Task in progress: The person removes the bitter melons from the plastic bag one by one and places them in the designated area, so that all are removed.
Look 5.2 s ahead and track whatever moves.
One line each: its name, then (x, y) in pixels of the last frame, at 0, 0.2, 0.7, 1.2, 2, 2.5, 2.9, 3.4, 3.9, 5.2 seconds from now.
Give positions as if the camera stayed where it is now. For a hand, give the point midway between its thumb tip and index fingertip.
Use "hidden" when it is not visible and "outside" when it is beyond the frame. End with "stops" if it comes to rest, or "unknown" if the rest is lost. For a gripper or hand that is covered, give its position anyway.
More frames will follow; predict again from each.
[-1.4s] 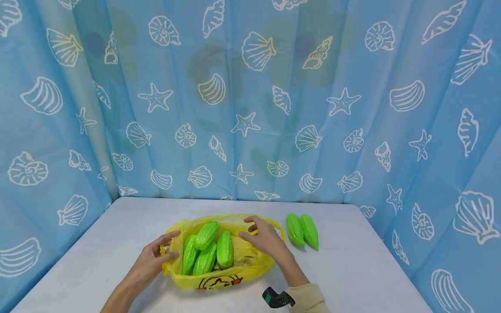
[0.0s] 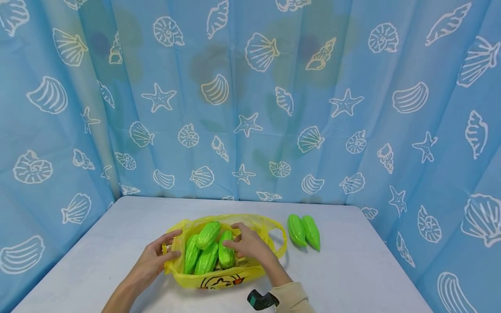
green bitter melon: (226, 250) (226, 250) (227, 249) (226, 249) (226, 249) (226, 250) (226, 249) (232, 247) (238, 245) (259, 240)
right hand: (232, 231) (232, 232) (231, 235) (230, 236) (231, 236) (230, 236) (230, 235) (236, 233) (241, 231) (261, 228)

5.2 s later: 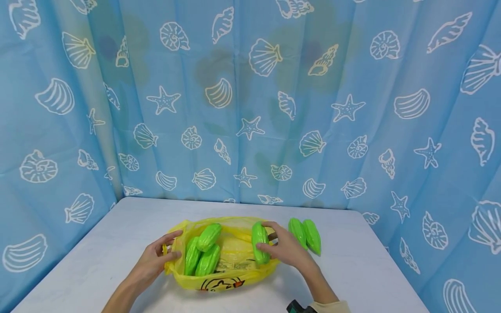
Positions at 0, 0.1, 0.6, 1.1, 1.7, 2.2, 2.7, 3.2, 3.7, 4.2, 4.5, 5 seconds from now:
green bitter melon: (260, 243) (262, 243) (275, 242) (284, 236) (297, 232) (306, 230) (316, 230) (322, 231) (325, 231) (327, 232) stops
right hand: (262, 231) (263, 231) (276, 230) (286, 225) (299, 221) (308, 220) (319, 218) (324, 220) (328, 221) (331, 223) stops

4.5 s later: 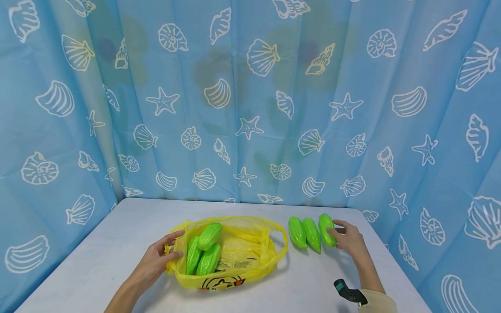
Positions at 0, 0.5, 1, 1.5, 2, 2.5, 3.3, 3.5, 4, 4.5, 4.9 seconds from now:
right hand: (332, 222) (332, 225) (332, 228) (332, 228) (333, 228) (332, 229) (333, 227) (334, 226) (332, 217) (328, 212) (324, 210)

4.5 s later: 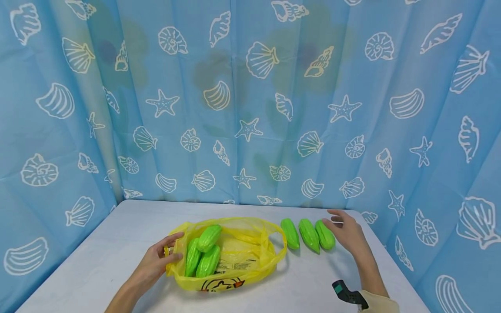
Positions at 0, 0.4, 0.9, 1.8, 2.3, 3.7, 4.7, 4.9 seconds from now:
right hand: (327, 213) (323, 211) (316, 211) (299, 217) (292, 221) (276, 229) (260, 240) (259, 240)

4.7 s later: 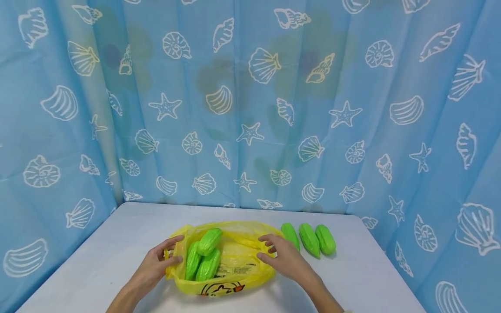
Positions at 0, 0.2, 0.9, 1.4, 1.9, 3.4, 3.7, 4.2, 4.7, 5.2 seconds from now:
right hand: (261, 244) (260, 244) (247, 242) (237, 237) (230, 235) (218, 229) (218, 228) (216, 229) (214, 234) (212, 235)

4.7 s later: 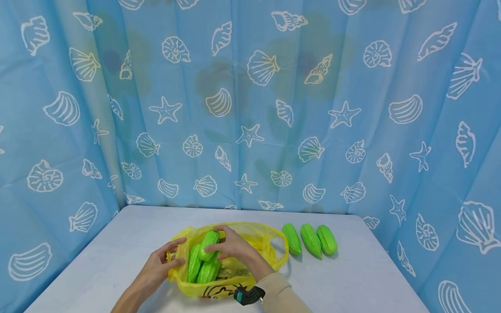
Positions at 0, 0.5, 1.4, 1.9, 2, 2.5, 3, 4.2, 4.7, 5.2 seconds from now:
green bitter melon: (209, 245) (209, 246) (214, 247) (218, 249) (220, 250) (227, 252) (234, 255) (266, 252) (285, 253) (297, 249)
right hand: (215, 236) (213, 237) (216, 238) (220, 240) (222, 241) (229, 244) (235, 246) (268, 244) (286, 245) (298, 240)

